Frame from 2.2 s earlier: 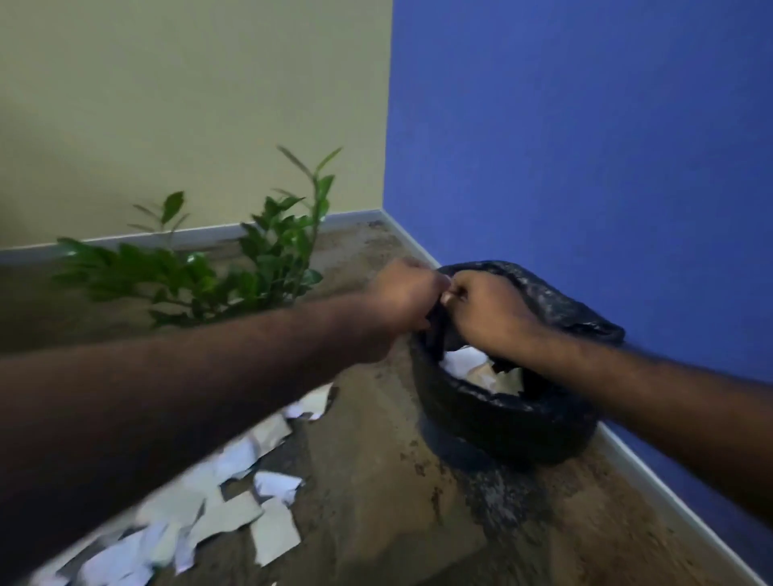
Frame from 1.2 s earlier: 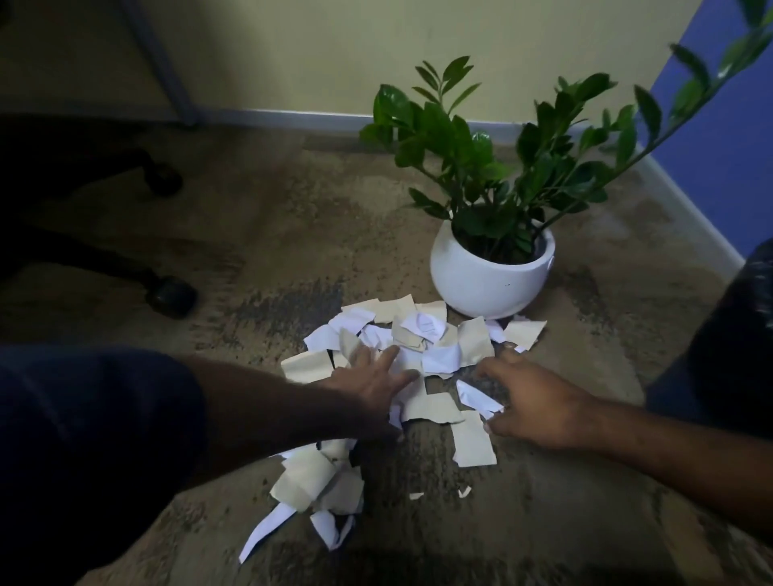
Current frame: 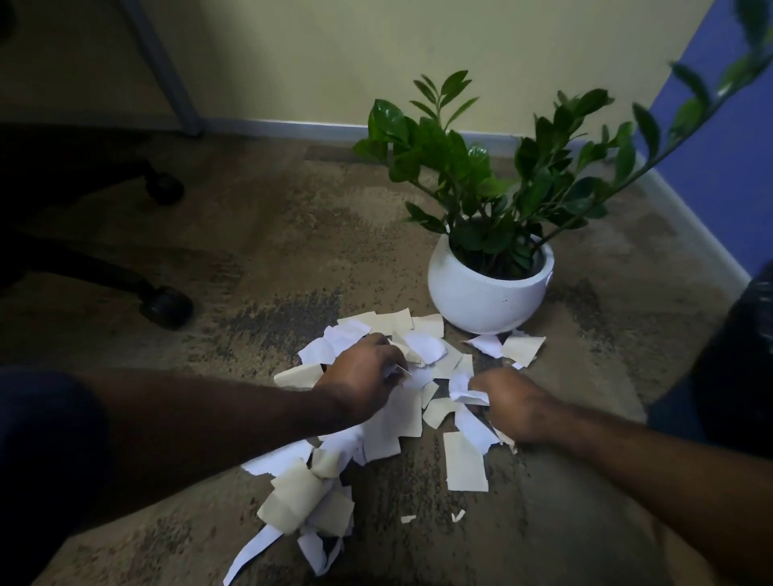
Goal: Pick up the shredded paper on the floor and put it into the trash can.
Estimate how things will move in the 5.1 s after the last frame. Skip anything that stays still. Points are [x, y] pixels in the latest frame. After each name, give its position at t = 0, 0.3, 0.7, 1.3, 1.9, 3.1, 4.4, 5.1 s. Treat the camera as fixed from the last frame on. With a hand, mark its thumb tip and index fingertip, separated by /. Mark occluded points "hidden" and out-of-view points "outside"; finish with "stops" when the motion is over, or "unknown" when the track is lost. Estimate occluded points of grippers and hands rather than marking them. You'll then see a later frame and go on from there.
white and cream paper scraps: [473, 394] [556, 376] outside hidden hidden hidden hidden hidden
small bunch of paper scraps: [394, 366] [427, 357] [480, 313] outside hidden hidden hidden hidden
large bunch of cream paper scraps: [307, 498] [307, 498] [307, 498] hidden hidden [322, 504] [335, 404] [355, 413]
white paper strip with cream scrap: [251, 552] [251, 552] [251, 552] [251, 552] [251, 552] [251, 552] [251, 552] [397, 494]
left hand: [399, 375]/[407, 371] [427, 358]/[433, 355] [484, 321]/[498, 319] outside outside [303, 494]/[337, 454] [338, 394]/[348, 392] [365, 402]/[372, 395]
right hand: [487, 402]/[481, 407] [541, 371]/[535, 369] outside outside outside [483, 433]/[486, 433] [307, 516]/[294, 499] [385, 484]/[379, 478]

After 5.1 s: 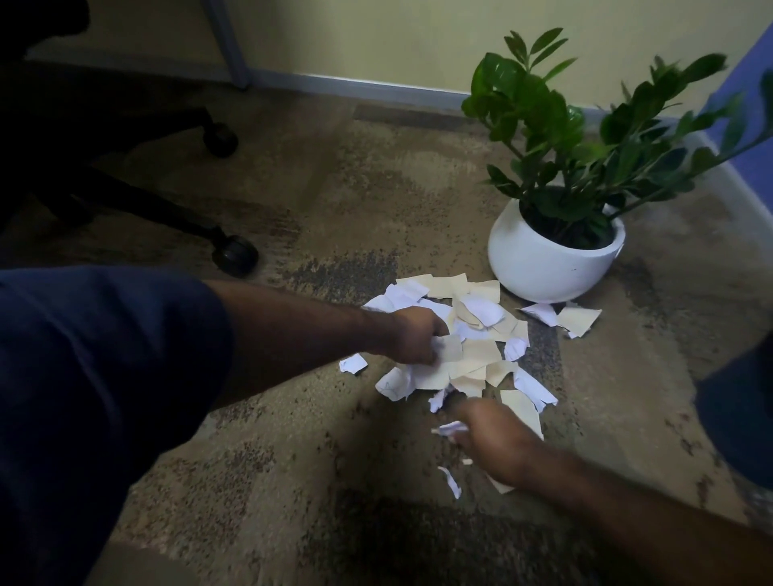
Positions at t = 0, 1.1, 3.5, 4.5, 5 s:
large bunch of cream paper scraps: [437, 360] [630, 323] hidden hidden hidden
white paper strip with cream scrap: [465, 437] outside hidden hidden hidden
left hand: [435, 355]/[439, 349] [615, 333]/[614, 332] [465, 493]/[469, 475] [483, 452]/[478, 448] [467, 389]/[460, 387]
right hand: [454, 428]/[446, 423] outside [580, 471]/[574, 471] [531, 458]/[516, 452] [534, 432]/[535, 445]

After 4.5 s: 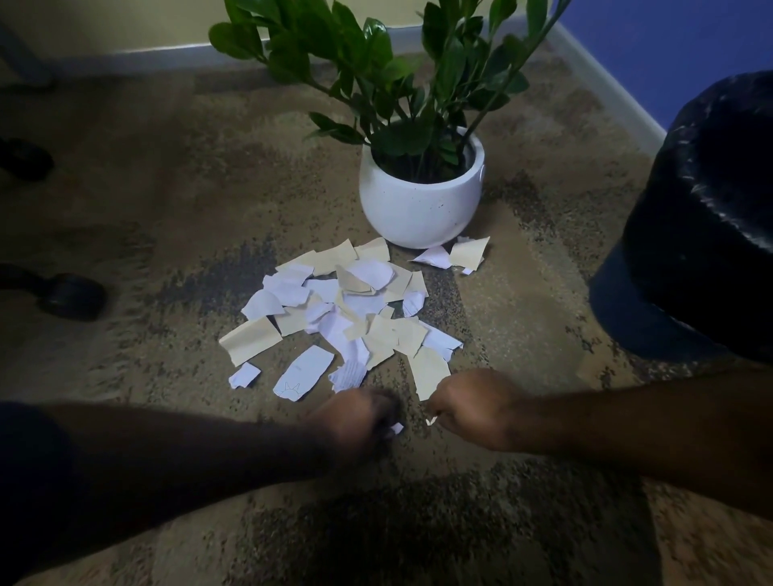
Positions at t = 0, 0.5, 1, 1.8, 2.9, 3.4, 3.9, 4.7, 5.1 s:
bunch of torn paper scraps: [389, 338] [386, 342] [393, 344] [457, 304] outside hidden hidden hidden hidden
left hand: [395, 423]/[394, 418] [364, 365]/[360, 364] [390, 365]/[384, 363] [469, 294]/[462, 291] outside [704, 161]/[726, 164] [330, 330]/[339, 314] [375, 358]/[399, 323] [372, 326]/[382, 320]
right hand: [443, 411]/[431, 409] [440, 385]/[445, 397] [416, 369]/[416, 366] [478, 282]/[480, 282] outside outside [477, 317]/[470, 331] [454, 331]/[455, 336] [447, 282]/[445, 258]

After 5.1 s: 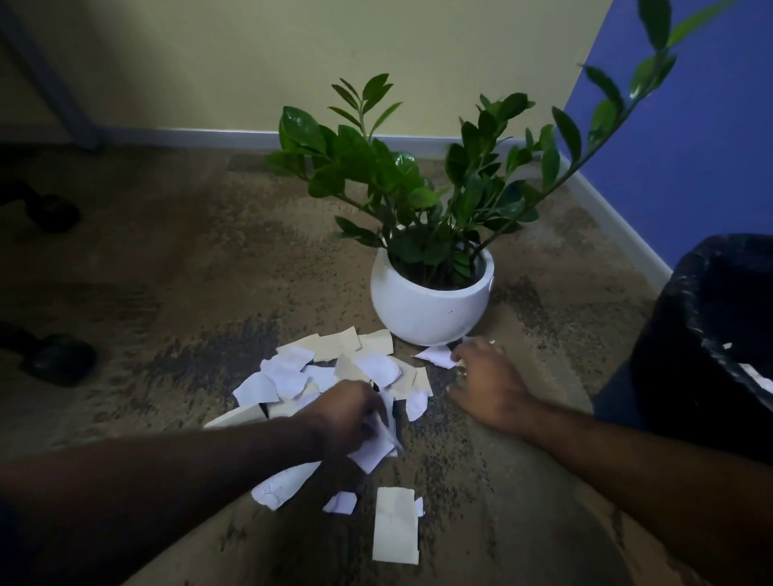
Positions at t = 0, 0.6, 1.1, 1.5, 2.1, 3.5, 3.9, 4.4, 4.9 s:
stack of white paper scraps: [382, 425] [323, 376] [319, 422] [336, 407] [531, 337] outside hidden hidden hidden
bunch of cream paper scraps: [384, 372] [372, 392] [362, 393] [400, 383] [642, 242] outside hidden hidden hidden
left hand: [369, 427]/[380, 420] [328, 370]/[340, 348] [322, 420]/[324, 392] [338, 394]/[336, 378] [511, 330]/[501, 319] outside [727, 308]/[749, 292] [371, 429]/[383, 421] [256, 455]/[250, 443]
right hand: [451, 388]/[450, 360] [369, 429]/[383, 355] [376, 431]/[361, 406] [436, 393]/[431, 387] [665, 250]/[661, 235] outside outside [506, 415]/[505, 418] [380, 492]/[387, 493]

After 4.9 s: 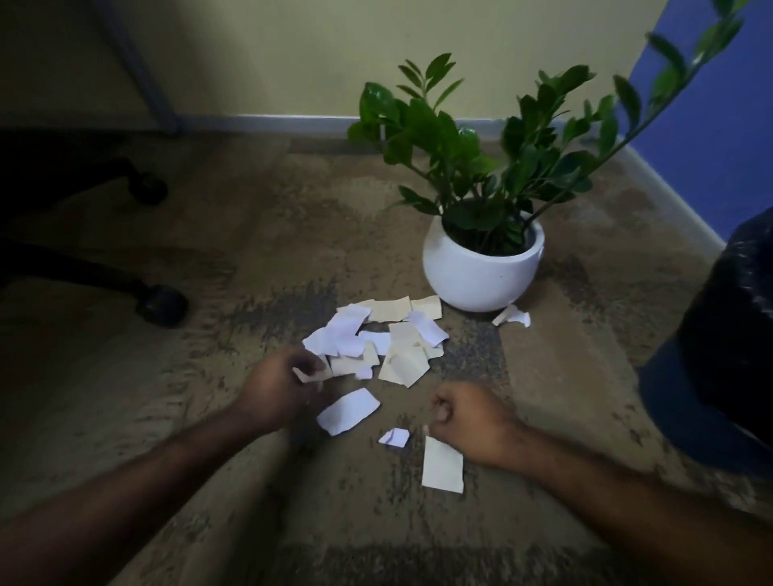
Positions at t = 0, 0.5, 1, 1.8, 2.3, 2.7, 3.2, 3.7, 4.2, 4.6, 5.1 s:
white scraps with long cream scrap: [348, 411] [348, 411] [362, 407] [323, 372] [309, 386] [319, 349] [490, 243] outside outside outside hidden
rectangular cream scrap with white bits: [442, 465] [441, 463] [440, 461] [439, 429] [452, 431] [439, 405] [566, 342] outside hidden hidden hidden
left hand: [324, 387]/[321, 376] [288, 405]/[292, 411] [366, 411]/[361, 416] [332, 366]/[304, 329] [295, 397]/[314, 386] [322, 354]/[318, 358] [468, 261]/[481, 243] outside outside outside [601, 292]/[600, 290]
right hand: [431, 425]/[439, 425] [383, 433]/[390, 443] [444, 462]/[440, 446] [439, 431]/[444, 381] [453, 424]/[453, 418] [438, 396]/[443, 398] [576, 329]/[579, 321] outside outside outside [704, 255]/[701, 243]

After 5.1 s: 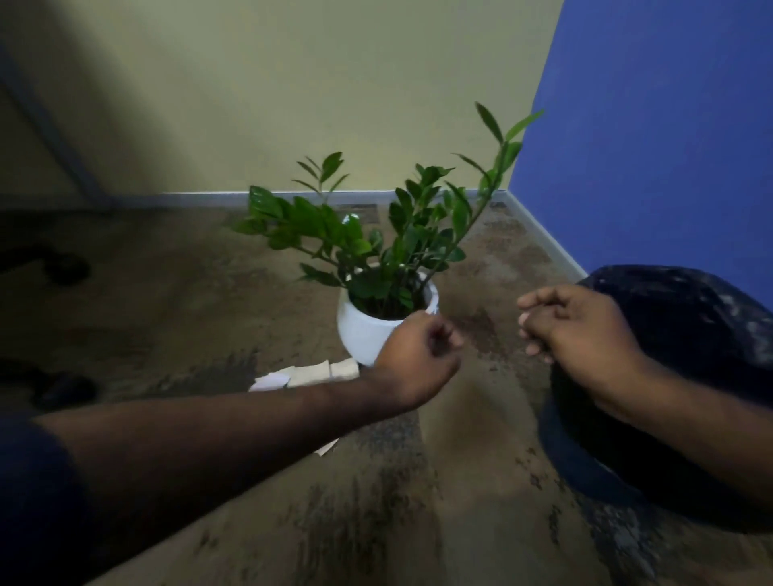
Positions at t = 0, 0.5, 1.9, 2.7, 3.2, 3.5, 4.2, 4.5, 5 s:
few white paper scraps: [272, 381] [276, 393] [289, 395] [417, 362] [551, 299] [649, 372] hidden hidden hidden
few cream and white paper scraps: hidden [336, 395] [332, 431] [461, 363] [635, 289] [702, 319] hidden hidden hidden
left hand: [458, 353]/[456, 351] [283, 434]/[282, 376] [286, 388]/[288, 390] [432, 357]/[427, 356] [550, 296]/[552, 296] [635, 323]/[639, 294] [487, 348]/[498, 349] [337, 408]/[349, 406] [315, 442]/[324, 373]
right hand: [524, 318]/[520, 308] [397, 406]/[399, 381] [357, 440]/[340, 440] [455, 367]/[447, 341] [624, 281]/[623, 273] [702, 319]/[694, 290] [552, 281]/[544, 278] [456, 343]/[449, 347] [379, 416]/[394, 372]

